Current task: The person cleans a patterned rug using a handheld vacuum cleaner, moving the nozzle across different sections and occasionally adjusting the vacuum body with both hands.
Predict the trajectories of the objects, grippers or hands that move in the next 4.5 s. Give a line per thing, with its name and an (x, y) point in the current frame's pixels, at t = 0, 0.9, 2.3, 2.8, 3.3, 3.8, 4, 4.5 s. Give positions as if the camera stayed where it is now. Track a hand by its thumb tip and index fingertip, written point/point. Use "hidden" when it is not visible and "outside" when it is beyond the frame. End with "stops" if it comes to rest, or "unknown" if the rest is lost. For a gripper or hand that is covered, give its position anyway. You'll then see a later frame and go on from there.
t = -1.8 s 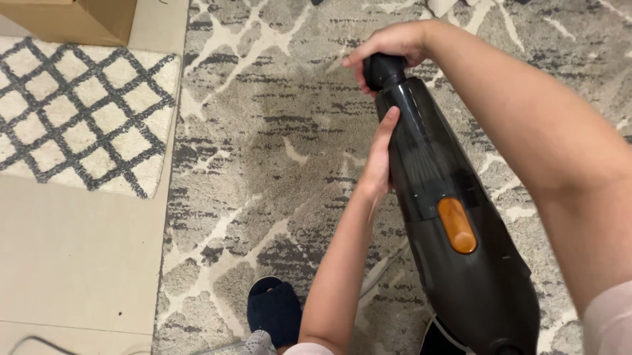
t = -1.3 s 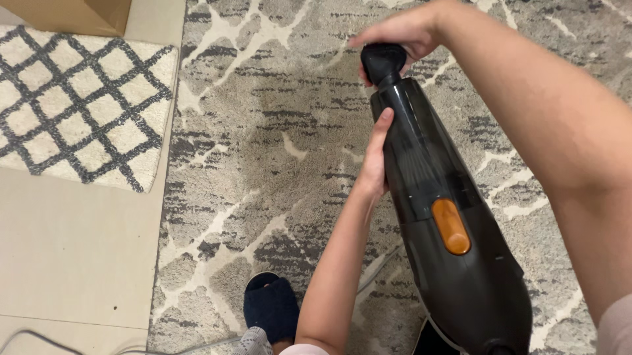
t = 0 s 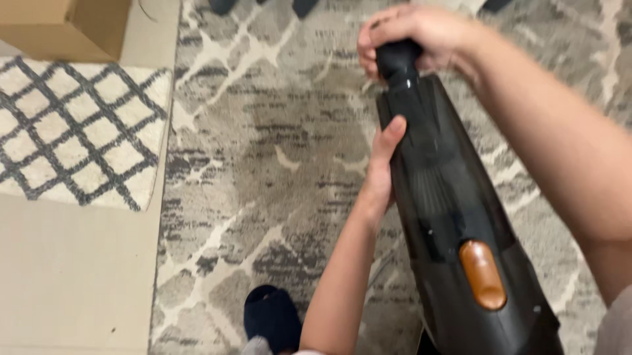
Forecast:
black vacuum cleaner with orange button: (472, 247) (456, 252) (468, 248) (485, 259) (472, 263) (362, 195) (341, 183) (335, 190)
black brush nozzle attachment: (397, 57) (378, 55) (396, 58) (417, 72) (404, 76) (300, 110) (281, 118) (281, 129)
left hand: (397, 125)/(414, 117) (380, 127)/(400, 124) (400, 123)/(416, 118) (415, 130)/(423, 119) (402, 129)/(426, 130) (301, 126)/(322, 128) (281, 131)/(300, 133) (281, 140)/(296, 146)
right hand: (369, 42)/(370, 52) (348, 39)/(353, 42) (376, 11)/(357, 62) (378, 63)/(396, 73) (376, 56)/(373, 72) (375, 175)/(383, 177) (374, 193)/(382, 189) (361, 201)/(362, 214)

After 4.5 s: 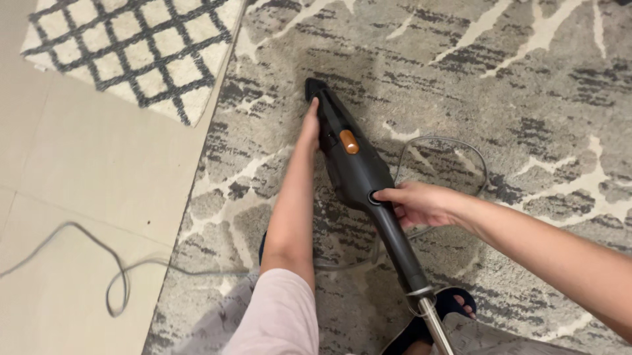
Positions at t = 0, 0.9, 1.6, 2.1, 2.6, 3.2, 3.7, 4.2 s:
black vacuum cleaner with orange button: (359, 168) (350, 162) (269, 170) (271, 180) (332, 169) (427, 182) (446, 189) (385, 193)
black brush nozzle attachment: (314, 87) (305, 86) (208, 120) (216, 124) (282, 104) (395, 98) (414, 101) (329, 110)
left hand: (316, 96)/(332, 104) (315, 100)/(337, 109) (227, 124)/(253, 128) (229, 129)/(255, 135) (291, 112)/(314, 120) (402, 107)/(417, 128) (422, 113)/(430, 127) (338, 123)/(357, 134)
right hand: (378, 196)/(377, 206) (361, 201)/(368, 214) (279, 201)/(291, 221) (249, 209)/(253, 156) (305, 171)/(325, 127) (402, 170)/(433, 135) (427, 174)/(457, 140) (355, 184)/(373, 140)

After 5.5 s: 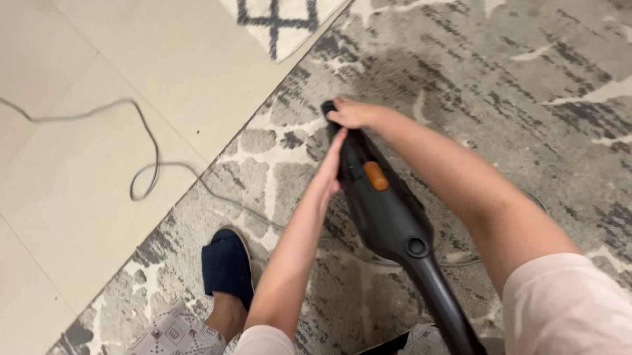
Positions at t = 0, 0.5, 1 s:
black vacuum cleaner with orange button: (387, 205) (405, 206) (389, 201)
right hand: (326, 114)/(334, 99) (335, 118)/(341, 117) (344, 136)/(355, 115)

